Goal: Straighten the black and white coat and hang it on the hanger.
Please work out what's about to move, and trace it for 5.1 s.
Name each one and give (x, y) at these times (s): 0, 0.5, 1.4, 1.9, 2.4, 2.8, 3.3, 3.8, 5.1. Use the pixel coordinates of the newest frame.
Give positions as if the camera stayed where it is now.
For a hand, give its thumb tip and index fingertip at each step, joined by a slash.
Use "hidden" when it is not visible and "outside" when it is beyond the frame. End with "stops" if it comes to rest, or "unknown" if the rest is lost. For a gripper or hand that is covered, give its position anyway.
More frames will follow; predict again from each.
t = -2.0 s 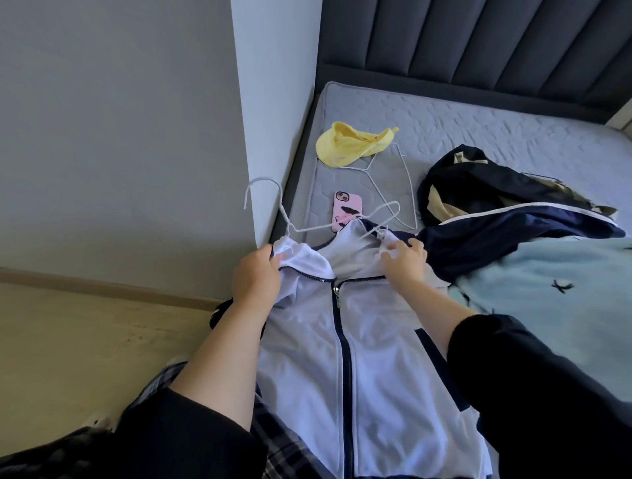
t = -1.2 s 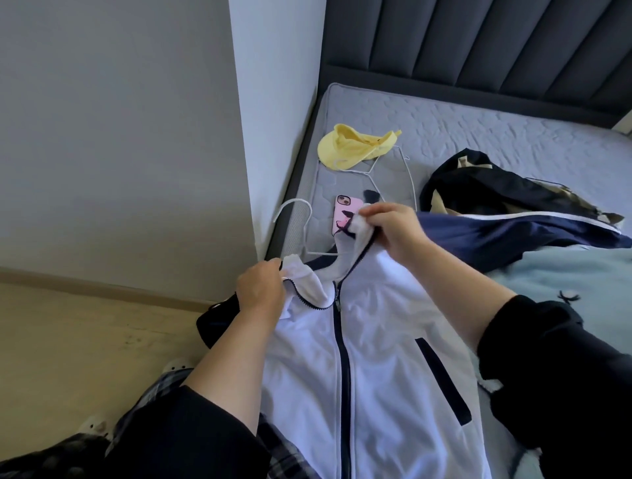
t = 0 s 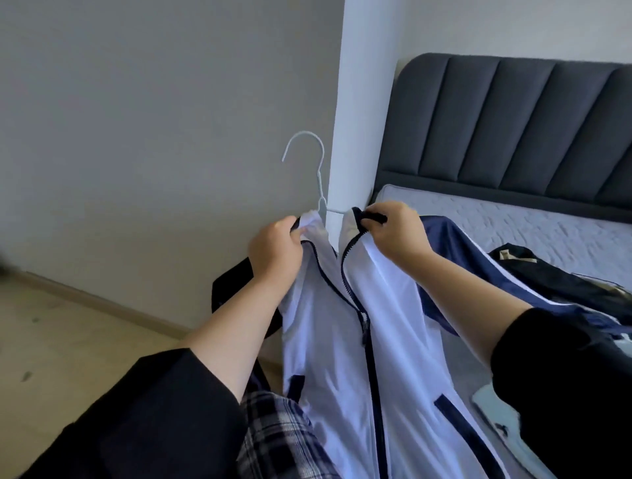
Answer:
black and white zip-up coat: (365, 351) (188, 215) (12, 311) (58, 327) (102, 341) (78, 341) (74, 327) (78, 332) (122, 335)
white wire hanger: (323, 204) outside outside (20, 31) (75, 87) (39, 76) (12, 51) (15, 68) (119, 108)
left hand: (291, 229)/(290, 243) outside outside outside outside outside outside outside outside
right hand: (365, 217)/(362, 217) outside (71, 65)/(65, 45) (148, 73)/(146, 93) (182, 117)/(174, 128) (233, 126)/(212, 125) (176, 106)/(190, 119) (170, 85)/(190, 114) (169, 136)/(164, 147)

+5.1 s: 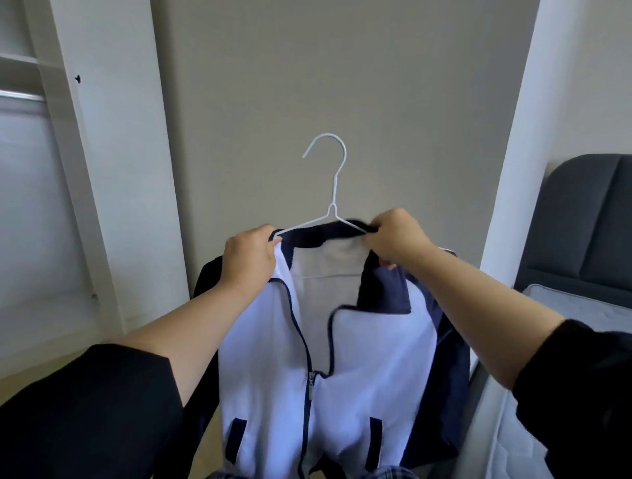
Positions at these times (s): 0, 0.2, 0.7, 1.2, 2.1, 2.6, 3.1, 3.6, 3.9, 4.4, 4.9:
black and white zip-up coat: (321, 365) (313, 368) (333, 355) (448, 276) outside outside outside outside outside outside outside
white wire hanger: (333, 212) (321, 216) (332, 202) (479, 1) outside (618, 403) (566, 418) stops
left hand: (267, 236)/(260, 250) (259, 237)/(252, 252) (273, 225)/(263, 239) (373, 51)/(364, 65) (576, 301)/(555, 308) (539, 384)/(526, 393) outside outside outside outside outside/(552, 477)
right hand: (374, 236)/(370, 242) (384, 256)/(394, 256) (412, 229)/(414, 234) outside outside outside outside outside outside (597, 460)/(590, 461) (594, 470)/(590, 474)

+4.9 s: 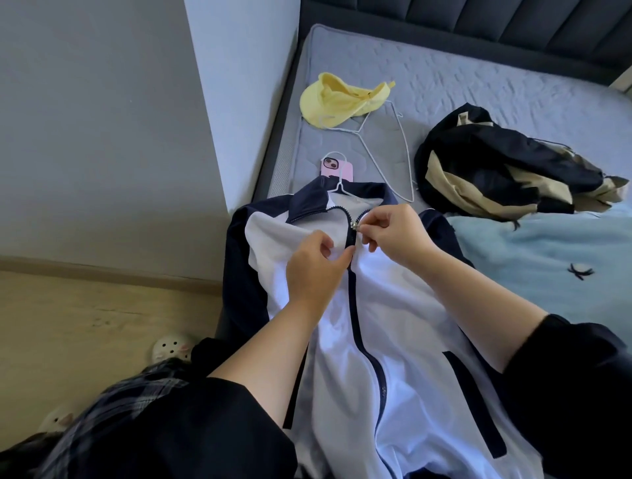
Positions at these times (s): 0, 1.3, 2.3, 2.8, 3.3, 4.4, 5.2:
black and white zip-up coat: (363, 321) (358, 317) (347, 299) (133, 188) hidden hidden hidden
white wire hanger: (340, 187) (340, 187) (350, 114) outside hidden hidden hidden
left hand: (351, 249)/(332, 253) (312, 281)/(307, 290) (288, 143)/(267, 127) unknown
right hand: (365, 229)/(363, 236) (383, 176)/(373, 182) (414, 132)/(421, 166) outside unknown

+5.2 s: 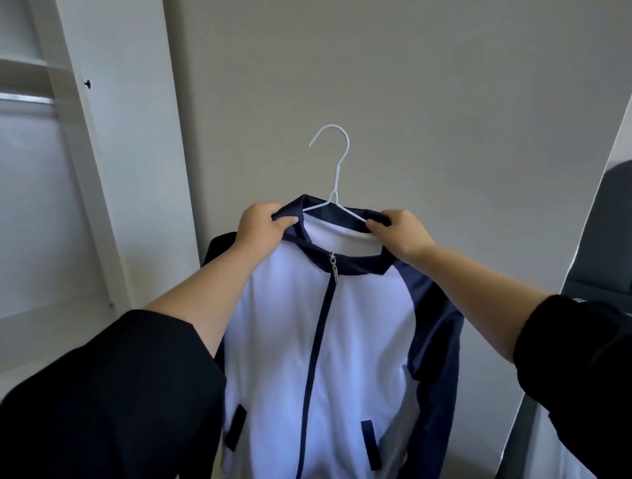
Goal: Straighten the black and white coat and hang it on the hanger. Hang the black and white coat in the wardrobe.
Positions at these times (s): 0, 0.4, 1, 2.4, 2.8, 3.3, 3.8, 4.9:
black and white zip-up coat: (321, 346) (357, 353) (360, 350) (372, 367) (373, 364) (286, 327) (234, 266) outside
white wire hanger: (334, 198) (361, 200) (354, 217) (371, 229) (358, 226) (272, 223) (209, 172) outside
left hand: (292, 216)/(275, 228) (259, 260)/(259, 263) (288, 240)/(284, 228) (327, 252)/(321, 259) (320, 250)/(307, 257) (239, 241)/(234, 248) (181, 190)/(180, 194) outside
right hand: (367, 220)/(376, 235) (399, 221)/(406, 231) (395, 234)/(400, 243) (417, 234)/(436, 254) (410, 225)/(427, 246) (302, 232)/(311, 243) (237, 183)/(249, 188) outside

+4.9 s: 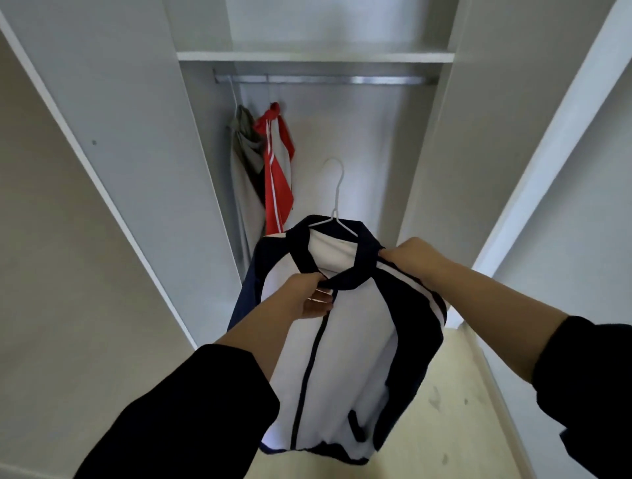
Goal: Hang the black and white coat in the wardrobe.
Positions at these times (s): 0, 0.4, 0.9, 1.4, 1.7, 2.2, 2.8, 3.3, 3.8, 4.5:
black and white zip-up coat: (336, 346) (331, 264) (332, 197) (313, 180) (303, 175) (312, 182) (302, 183) (302, 183) (302, 183) hidden
white wire hanger: (335, 215) (323, 159) (307, 110) (297, 92) (292, 92) (296, 100) (297, 101) (297, 101) hidden hidden
left hand: (325, 282)/(330, 292) (301, 207)/(301, 213) (295, 155)/(299, 155) (289, 131)/(291, 133) (282, 127)/(282, 129) (286, 135)/(287, 140) (289, 141)/(296, 141) (329, 163)/(336, 145) (438, 289)/(464, 255) unknown
right hand: (378, 251)/(395, 266) (350, 195)/(350, 205) (329, 140)/(327, 142) (312, 114)/(308, 119) (305, 112)/(301, 114) (304, 129)/(304, 135) (311, 142)/(309, 143) (353, 161)/(361, 149) (485, 309)/(506, 281) unknown

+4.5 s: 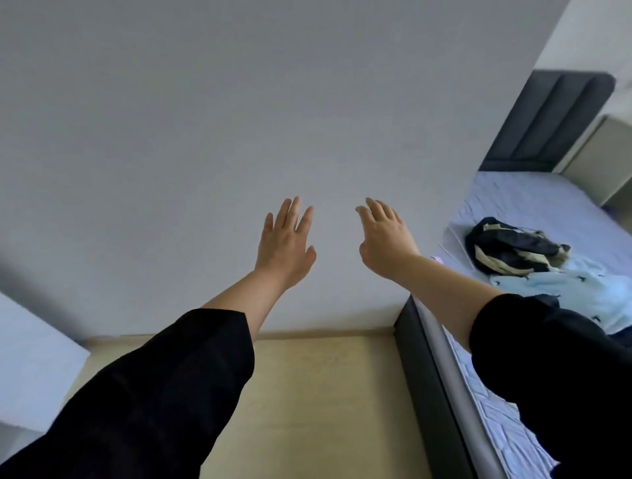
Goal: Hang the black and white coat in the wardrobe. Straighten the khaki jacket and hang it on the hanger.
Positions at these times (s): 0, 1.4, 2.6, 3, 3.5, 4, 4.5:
khaki jacket with black lining: (513, 248) (513, 248) (513, 248) (513, 248) (517, 251) (521, 265) (520, 273)
left hand: (310, 242)/(305, 203) (381, 243)/(378, 222) (470, 309)/(465, 290) (469, 315)/(454, 298) (468, 314)/(452, 298) (444, 308)/(440, 309) (468, 312)/(475, 314)
right hand: (368, 237)/(362, 201) (407, 232)/(398, 215) (498, 299)/(497, 284) (487, 294)/(486, 282) (489, 275)/(490, 269) (482, 309)/(482, 305) (485, 333)/(484, 328)

